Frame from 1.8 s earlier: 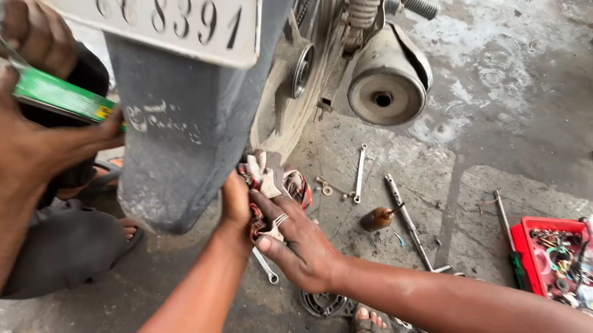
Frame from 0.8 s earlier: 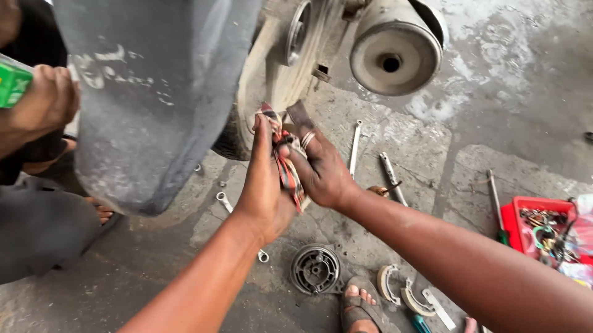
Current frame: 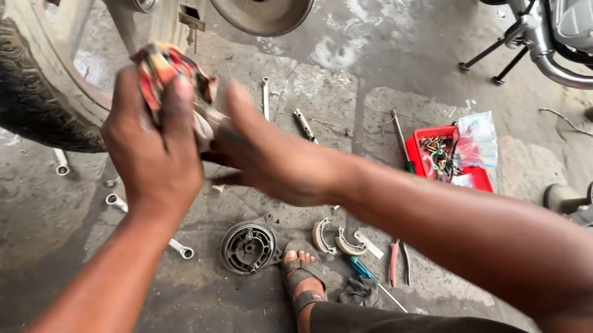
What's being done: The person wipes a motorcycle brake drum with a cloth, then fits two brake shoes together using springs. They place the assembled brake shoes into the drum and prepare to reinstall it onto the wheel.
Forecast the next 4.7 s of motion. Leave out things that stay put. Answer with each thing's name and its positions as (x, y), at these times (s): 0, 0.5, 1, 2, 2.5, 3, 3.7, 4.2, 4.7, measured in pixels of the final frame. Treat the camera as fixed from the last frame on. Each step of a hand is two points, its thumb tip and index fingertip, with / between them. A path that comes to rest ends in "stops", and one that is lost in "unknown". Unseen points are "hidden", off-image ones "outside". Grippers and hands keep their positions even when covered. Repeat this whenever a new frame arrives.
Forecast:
red plaid cloth: (169, 74) (334, 252) hidden hidden hidden (270, 249) stops
dark worn brake shoe: hidden (377, 206) (377, 206) (386, 198) (395, 195) (362, 186) (281, 200) (270, 196) (271, 198)
dark worn brake shoe: hidden (395, 202) (395, 202) (401, 193) (406, 193) (371, 180) (297, 192) stops
left hand: (180, 83)/(171, 78) (315, 286)/(305, 267) (298, 326)/(300, 298) (296, 255)/(297, 242) (299, 266)/(297, 255) (294, 233)/(283, 217) (281, 196)/(264, 180) (287, 191)/(274, 179) (284, 190)/(269, 173)
right hand: (237, 77)/(170, 112) (414, 167)/(415, 184) (371, 211)/(386, 209) (383, 210)/(400, 202) (388, 206)/(406, 199) (366, 199)/(378, 194) (297, 232)/(301, 213) (301, 220)/(295, 208) (307, 220)/(295, 207)

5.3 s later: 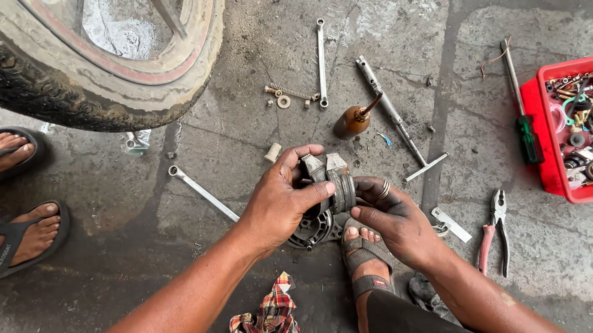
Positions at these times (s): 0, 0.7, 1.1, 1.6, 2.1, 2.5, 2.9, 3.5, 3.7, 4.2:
dark worn brake shoe: (315, 176) (323, 177) (313, 174) (324, 194) (336, 198) (343, 200) (280, 151) (268, 158) (274, 165) (314, 191)
dark worn brake shoe: (340, 183) (348, 190) (369, 181) (376, 185) (374, 191) (381, 188) (389, 182) (397, 166) (437, 135) (428, 117)
left hand: (330, 186)/(323, 150) (338, 201)/(334, 150) (323, 190)/(322, 153) (362, 209)/(344, 175) (370, 211)/(356, 179) (377, 212)/(362, 180) (307, 146)/(301, 136) (289, 156)/(283, 143) (288, 155)/(284, 149) (287, 135)/(312, 130)
right hand: (354, 210)/(343, 189) (353, 223)/(358, 190) (356, 215)/(383, 156) (362, 211)/(382, 160) (361, 216)/(380, 165) (361, 218)/(383, 161) (394, 199)/(382, 149) (407, 169)/(395, 165) (439, 136)/(439, 132) (382, 182)/(374, 171)

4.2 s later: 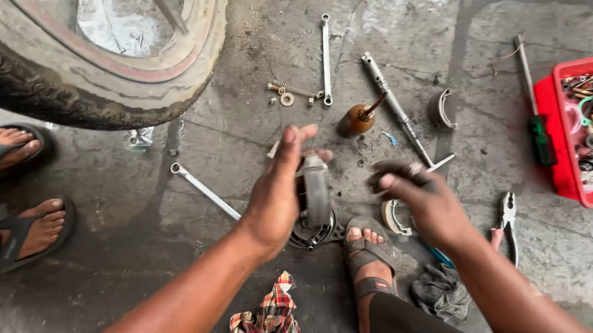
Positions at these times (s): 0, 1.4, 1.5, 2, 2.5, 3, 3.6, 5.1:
dark worn brake shoe: (315, 191) (302, 173) (304, 173) (314, 176) (302, 176) (289, 177) (324, 171) (317, 196)
left hand: (286, 132)/(313, 127) (305, 187)/(283, 135) (309, 191)/(281, 133) (315, 205)/(297, 136) (306, 199)/(290, 135) (285, 173)/(261, 133) (288, 176)/(262, 143) (313, 202)/(313, 195)
right hand: (386, 181)/(377, 169) (319, 213)/(321, 189) (321, 209)/(321, 188) (335, 185)/(333, 181) (349, 179)/(343, 167) (312, 219)/(315, 187) (322, 200)/(332, 165) (344, 180)/(332, 174)

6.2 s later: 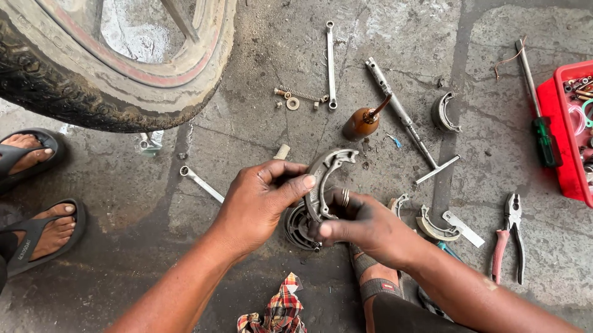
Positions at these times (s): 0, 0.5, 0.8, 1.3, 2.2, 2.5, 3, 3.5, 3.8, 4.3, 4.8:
dark worn brake shoe: (321, 178) (323, 176) (329, 164) (337, 162) (347, 158) (347, 162) (350, 180) (339, 174) (339, 181) (338, 181) (336, 175)
left hand: (310, 179)/(313, 177) (312, 184)/(314, 175) (320, 189)/(322, 163) (330, 203)/(328, 158) (329, 179)/(333, 157) (339, 200)/(337, 157) (325, 169)/(330, 158) (324, 172)/(322, 151) (319, 175)/(328, 180) (330, 191)/(332, 181) (327, 191)/(327, 180)
right hand: (323, 223)/(317, 211) (330, 228)/(330, 233) (332, 218)/(326, 214) (338, 215)/(333, 217) (343, 207)/(338, 206) (342, 212)/(338, 214) (375, 198)/(342, 212) (366, 190)/(344, 212) (356, 199)/(348, 217) (369, 189)/(349, 210) (370, 182)/(350, 195)

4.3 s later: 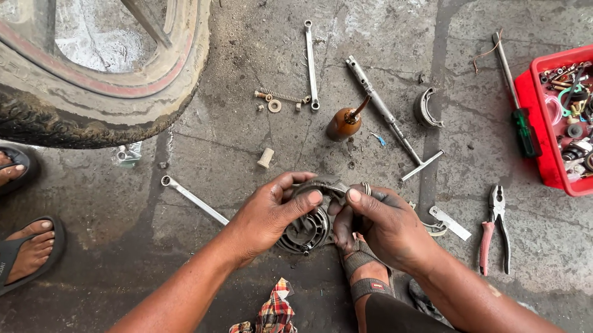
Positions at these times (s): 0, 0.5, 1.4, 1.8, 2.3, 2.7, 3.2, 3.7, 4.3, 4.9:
dark worn brake shoe: (320, 187) (318, 181) (440, 138) stops
brake shoe with tan lining: (391, 202) (391, 202) (391, 202) (391, 202) (391, 202) (371, 207) (282, 212) (261, 207) (138, 216) (67, 229)
brake shoe with pale yellowish lining: (435, 228) (435, 228) (435, 228) (435, 228) (435, 228) (435, 228) (435, 228) (417, 222) (358, 155) (246, 157)
left hand: (314, 194)/(317, 183) (312, 195)/(313, 182) (298, 233)/(285, 201) (294, 231)/(283, 203) (284, 232)/(272, 202) (295, 231)/(280, 203) (331, 234)/(309, 177) (297, 227)/(284, 202) (274, 208)/(258, 174) (271, 188)/(246, 153)
right hand: (354, 190)/(336, 213) (355, 183)/(336, 196) (463, 156)/(452, 162) (451, 165)/(450, 160) (394, 182)/(402, 177) (375, 222)/(397, 188) (342, 203)/(343, 165) (418, 236)/(435, 220) (374, 169)/(370, 154) (273, 163)/(267, 122)

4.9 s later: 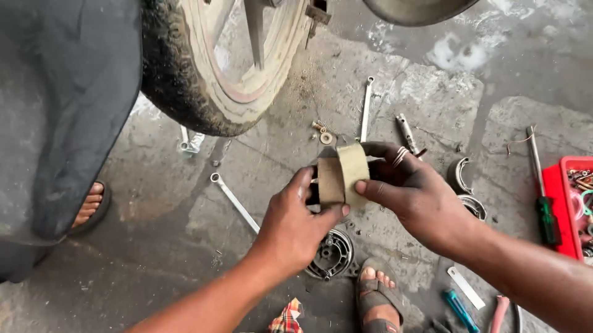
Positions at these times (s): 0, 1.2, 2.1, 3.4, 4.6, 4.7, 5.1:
brake shoe with tan lining: (330, 179) (350, 189) (348, 186) (349, 177) (316, 170) (314, 173) (315, 178)
brake shoe with pale yellowish lining: (353, 173) (372, 187) (370, 184) (374, 170) (378, 174) (387, 176) (385, 180)
left hand: (349, 206)/(328, 173) (350, 210)/(338, 179) (348, 209)/(336, 176) (349, 200)/(335, 159) (324, 193)/(320, 181) (313, 183)/(329, 165) (297, 180)/(317, 134)
right hand: (358, 185)/(351, 152) (375, 200)/(373, 172) (375, 198)/(370, 170) (378, 197)/(381, 160) (390, 185)/(380, 153) (405, 166)/(383, 139) (400, 164)/(380, 142)

